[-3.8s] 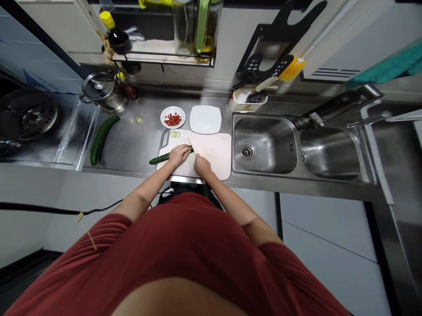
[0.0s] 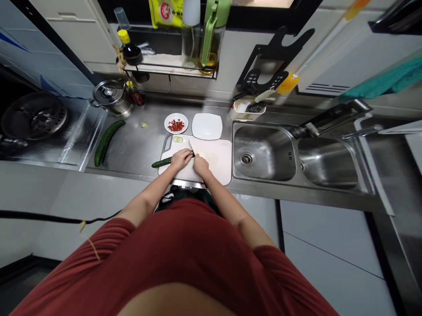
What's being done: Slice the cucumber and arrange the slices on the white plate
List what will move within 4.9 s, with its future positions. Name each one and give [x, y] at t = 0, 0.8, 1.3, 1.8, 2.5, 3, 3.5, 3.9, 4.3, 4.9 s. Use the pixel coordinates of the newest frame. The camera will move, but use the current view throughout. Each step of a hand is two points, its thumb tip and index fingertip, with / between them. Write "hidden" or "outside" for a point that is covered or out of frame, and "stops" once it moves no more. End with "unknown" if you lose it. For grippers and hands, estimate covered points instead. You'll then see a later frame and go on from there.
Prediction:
kitchen knife with black handle: [193, 153] [194, 153] [194, 156] [197, 162] [202, 167] [207, 162] [210, 162] [210, 165] [211, 166] [213, 166]
thin round cucumber slice: hidden hidden hidden hidden [198, 155] [198, 154] [200, 154] [199, 158] [200, 159] [183, 140]
left hand: [192, 155]/[193, 154] [192, 156]/[193, 154] [192, 155]/[193, 154] [192, 156]/[193, 153] [192, 156]/[193, 153] [192, 157]/[193, 153] [189, 148]/[191, 146] [199, 155]/[201, 155] [198, 156]/[200, 156] [181, 142]/[181, 141]
right hand: [197, 162]/[195, 159] [197, 162]/[195, 159] [199, 166]/[197, 163] [202, 173]/[200, 169] [207, 175]/[205, 174] [214, 170]/[211, 165] [217, 168]/[214, 161] [216, 170]/[213, 163] [217, 172]/[214, 165] [220, 173]/[219, 166]

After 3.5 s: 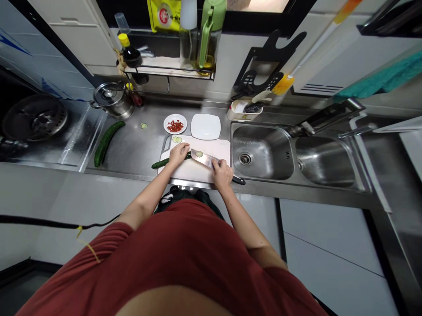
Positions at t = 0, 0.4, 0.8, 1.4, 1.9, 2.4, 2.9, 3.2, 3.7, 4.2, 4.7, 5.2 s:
kitchen knife with black handle: [208, 162] [209, 164] [209, 165] [212, 165] [212, 164] [213, 164] [217, 157] [213, 156] [202, 159] [198, 159] [197, 161] [195, 160]
thin round cucumber slice: [199, 154] [198, 157] [199, 159] [182, 141] stops
left hand: [188, 147]/[190, 146] [198, 155]/[200, 154] [197, 156]/[199, 156] [181, 142]/[180, 141] [178, 141]/[180, 140] [178, 139]/[179, 139] [177, 145]/[178, 145] [186, 154]/[187, 153] [189, 155]/[192, 154] stops
right hand: [216, 167]/[213, 160] [215, 169]/[212, 162] [216, 171]/[212, 164] [219, 173]/[217, 165] [219, 173]/[217, 165] [220, 173]/[218, 166] [219, 167]/[219, 163] [214, 165]/[213, 162] [205, 166]/[204, 166] [202, 167]/[202, 166] [203, 171]/[200, 168] [200, 171]/[198, 170]

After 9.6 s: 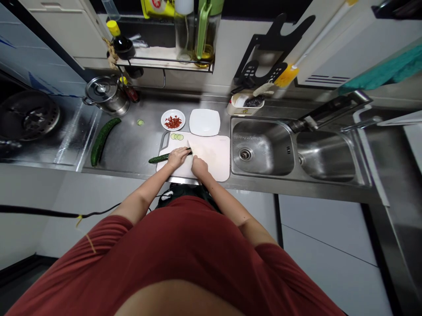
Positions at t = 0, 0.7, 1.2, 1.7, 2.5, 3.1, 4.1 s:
kitchen knife with black handle: [192, 153] [193, 155] [195, 158] [194, 155] [194, 156] [193, 155] [199, 162]
right hand: [196, 164]/[194, 161] [197, 167]/[195, 164] [199, 169]/[197, 166] [198, 166]/[196, 163] [198, 167]/[196, 164] [197, 166]/[196, 163] [204, 170]/[201, 167]

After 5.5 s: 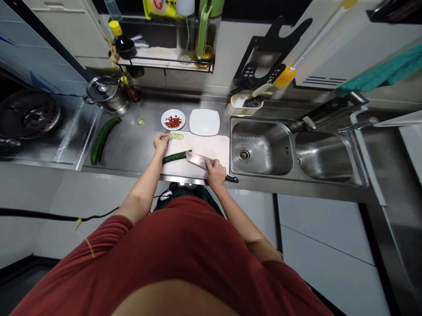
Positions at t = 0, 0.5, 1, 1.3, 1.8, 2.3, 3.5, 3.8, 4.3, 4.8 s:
kitchen knife with black handle: [203, 162] [205, 160] [206, 156] [206, 154] [203, 155] [198, 158] [196, 159] [194, 160] stops
small cucumber slice: [166, 137] [140, 122] stops
left hand: [168, 136]/[168, 136] [142, 123]/[140, 123] [143, 120]/[140, 119] [170, 136]/[170, 134] [187, 156]/[188, 154] [187, 154]/[189, 150] [188, 154]/[191, 151] stops
right hand: [210, 169]/[206, 159] [212, 168]/[209, 159] [211, 164]/[210, 158] [209, 161]/[207, 159] [204, 163]/[203, 164] [201, 165]/[200, 165] [198, 167]/[197, 167] stops

